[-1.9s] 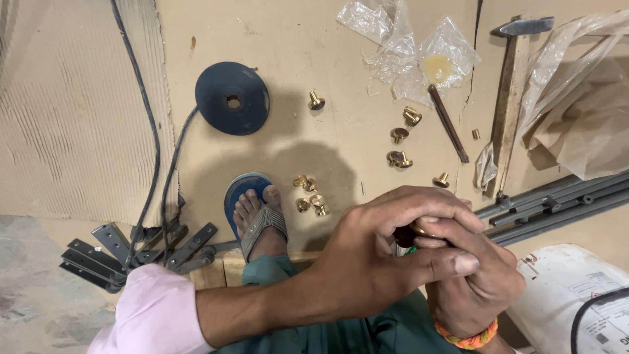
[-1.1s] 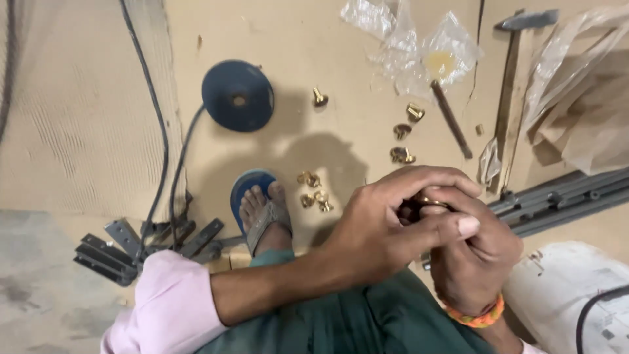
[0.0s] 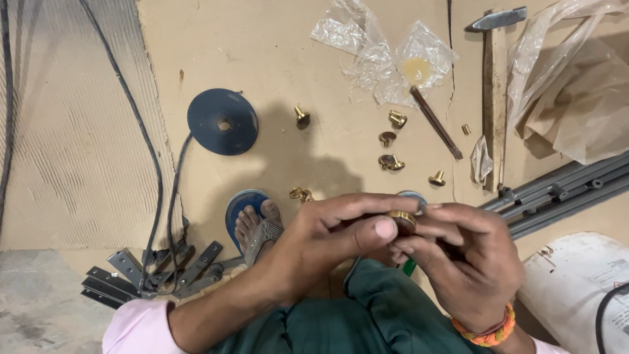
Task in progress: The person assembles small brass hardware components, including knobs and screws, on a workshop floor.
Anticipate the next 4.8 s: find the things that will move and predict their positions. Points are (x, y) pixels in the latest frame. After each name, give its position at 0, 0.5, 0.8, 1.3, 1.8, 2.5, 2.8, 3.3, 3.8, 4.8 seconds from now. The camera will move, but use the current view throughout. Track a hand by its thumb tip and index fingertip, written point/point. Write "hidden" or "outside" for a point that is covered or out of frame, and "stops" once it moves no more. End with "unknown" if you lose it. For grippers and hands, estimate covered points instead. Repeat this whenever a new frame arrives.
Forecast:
brass knob with brown cap: (401, 221) (370, 205) (365, 207) (392, 225) (392, 228) (386, 244) (393, 247) (380, 210) (370, 224) (388, 221)
left hand: (380, 224)/(406, 205) (349, 197)/(383, 191) (337, 193)/(374, 190) (355, 217)/(400, 216) (367, 249)/(364, 172) (395, 300)/(406, 214) (391, 303)/(399, 229) (398, 249)/(406, 197) (391, 264)/(397, 222) (370, 283)/(387, 188)
right hand: (415, 238)/(441, 209) (444, 290)/(421, 261) (441, 246)/(438, 203) (386, 241)/(395, 170) (389, 234)/(381, 206) (394, 248)/(388, 223) (401, 244)/(402, 223) (394, 214)/(393, 198) (392, 221)/(391, 212) (394, 229)/(392, 202)

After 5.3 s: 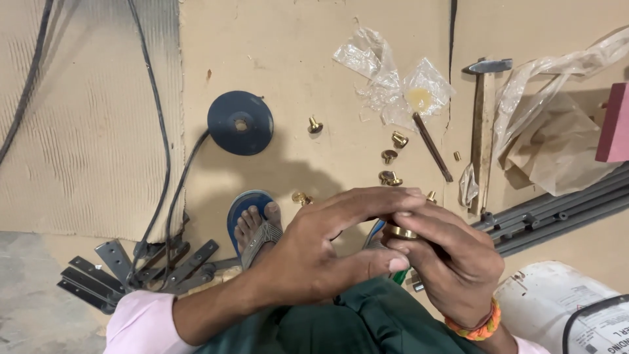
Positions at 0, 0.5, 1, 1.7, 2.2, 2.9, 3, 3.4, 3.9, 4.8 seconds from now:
brass knob with brown cap: (401, 231) (399, 232) (406, 226) (408, 224) (407, 220) (405, 215) (407, 213) (406, 211) (406, 206) (357, 122)
left hand: (397, 269)/(406, 206) (408, 269)/(417, 206) (423, 264)/(441, 212) (423, 258)/(434, 213) (432, 246)/(437, 214) (438, 236)/(440, 211) (442, 233)/(443, 206) (420, 239)/(429, 182) (392, 203)/(414, 193) (368, 129)/(365, 119)
right hand: (405, 239)/(405, 216) (403, 238)/(402, 217) (406, 234)/(409, 214) (415, 242)/(415, 219) (419, 230)/(418, 218) (425, 226)/(421, 211) (428, 224)/(424, 210) (407, 223)/(412, 194) (414, 227)/(441, 160) (496, 154)/(512, 143)

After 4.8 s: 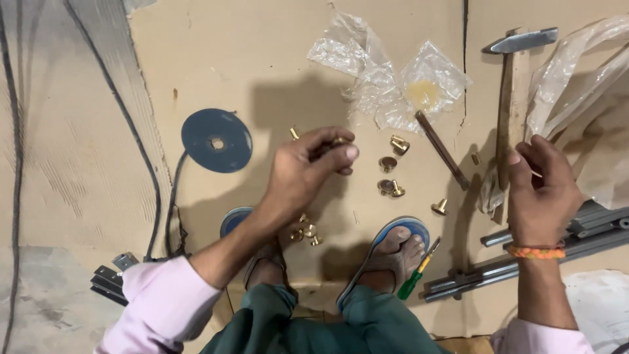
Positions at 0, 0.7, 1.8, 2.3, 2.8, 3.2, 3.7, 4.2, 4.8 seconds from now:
brass knob with brown cap: (341, 144) (367, 83) (360, 67) (352, 72) (348, 67) (345, 61) (359, 74) (356, 73) (365, 68)
hammer with wooden handle: (514, 110) (514, 110) (495, 115) (484, 151) (542, 248) (433, 118) (416, 154) (402, 152) (422, 146)
left hand: (351, 152)/(352, 138) (359, 82)/(365, 69) (361, 73)/(363, 56) (350, 77)/(354, 62) (420, 102)/(429, 86) (348, 74)/(349, 58) (357, 81)/(358, 62) (357, 78)/(359, 61) (358, 74)/(359, 59)
right hand: (515, 159)/(535, 144) (504, 143)/(520, 124) (493, 140)/(479, 119) (501, 143)/(470, 121) (428, 261)/(438, 206) (414, 205)/(451, 164) (420, 218)/(434, 188) (420, 217)/(437, 188) (428, 215)/(445, 188)

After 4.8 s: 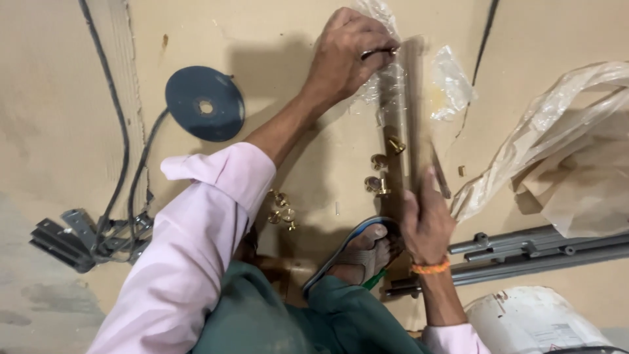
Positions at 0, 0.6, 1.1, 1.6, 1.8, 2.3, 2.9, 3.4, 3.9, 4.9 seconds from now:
brass knob with brown cap: (391, 51) (392, 50) (381, 17) (398, 101) (403, 115) (415, 152) (396, 201) (403, 204) (405, 212) (398, 214)
hammer with wooden handle: (418, 133) (422, 134) (502, 130) (501, 126) (498, 126) (523, 112) stops
left hand: (383, 55)/(389, 41) (384, 57)/(390, 43) (383, 42)/(383, 26) (377, 88)/(405, 88) (382, 98)/(414, 99) (392, 138)/(415, 145) (374, 179)/(406, 191) (373, 192)/(409, 193) (386, 184)/(412, 197) (383, 189)/(401, 199)
right hand: (411, 192)/(431, 169) (411, 196)/(435, 174) (456, 189)/(496, 173) (468, 172)/(501, 161) (478, 172)/(506, 161) (415, 192)/(453, 134) (453, 157)/(435, 136) (380, 220)/(395, 177) (480, 174)/(413, 190) (389, 226)/(409, 190)

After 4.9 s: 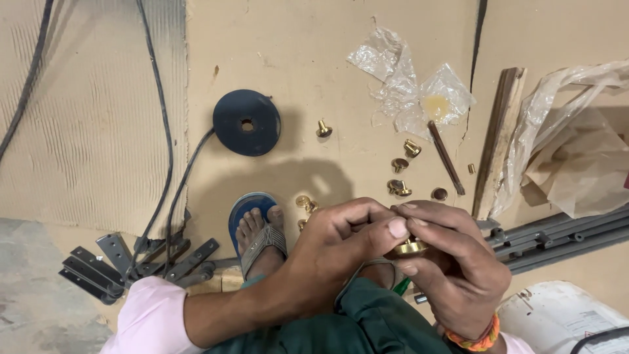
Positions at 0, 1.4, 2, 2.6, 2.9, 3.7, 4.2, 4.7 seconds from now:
brass knob with brown cap: (409, 248) (408, 240) (418, 240) (428, 243) (407, 249) (425, 244) (437, 241) (436, 228)
left hand: (394, 228)/(410, 234) (397, 218)/(416, 232) (407, 221)/(394, 205) (427, 286)/(435, 223) (420, 279)/(438, 218) unknown
right hand: (401, 259)/(416, 224) (438, 253)/(428, 229) (406, 255)/(427, 227) (424, 252)/(430, 229) (417, 263)/(409, 239) unknown

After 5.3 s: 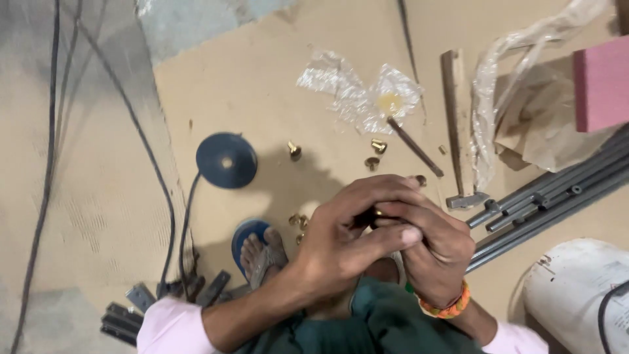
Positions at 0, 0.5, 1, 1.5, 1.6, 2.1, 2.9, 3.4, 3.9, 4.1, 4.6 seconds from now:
brass knob with brown cap: (380, 213) (401, 217) (401, 213) (389, 184) (383, 173) (364, 78) (354, 77) (361, 80) (354, 87) (356, 90) hidden
hammer with wooden handle: (458, 133) (458, 133) (458, 133) (458, 133) (458, 133) (478, 107) (499, 194) (554, 260) (432, 168) (405, 131) (375, 114)
left hand: (405, 231)/(409, 192) (382, 201)/(407, 195) (387, 203)/(408, 198) (374, 184)/(390, 176) (373, 179)/(383, 165) (361, 84)/(363, 71) (352, 82)/(352, 71) (355, 84)/(356, 72) (352, 92)/(352, 81) (353, 96)/(352, 84) (352, 97)/(349, 81)
right hand: (405, 219)/(397, 204) (407, 234)/(442, 189) (411, 229)/(440, 189) (472, 179)/(486, 163) (480, 174)/(496, 160) (471, 176)/(494, 168) (525, 208)/(510, 198) (536, 238)/(532, 238) (433, 205)/(456, 168) (411, 175)/(425, 144) (395, 155)/(400, 125)

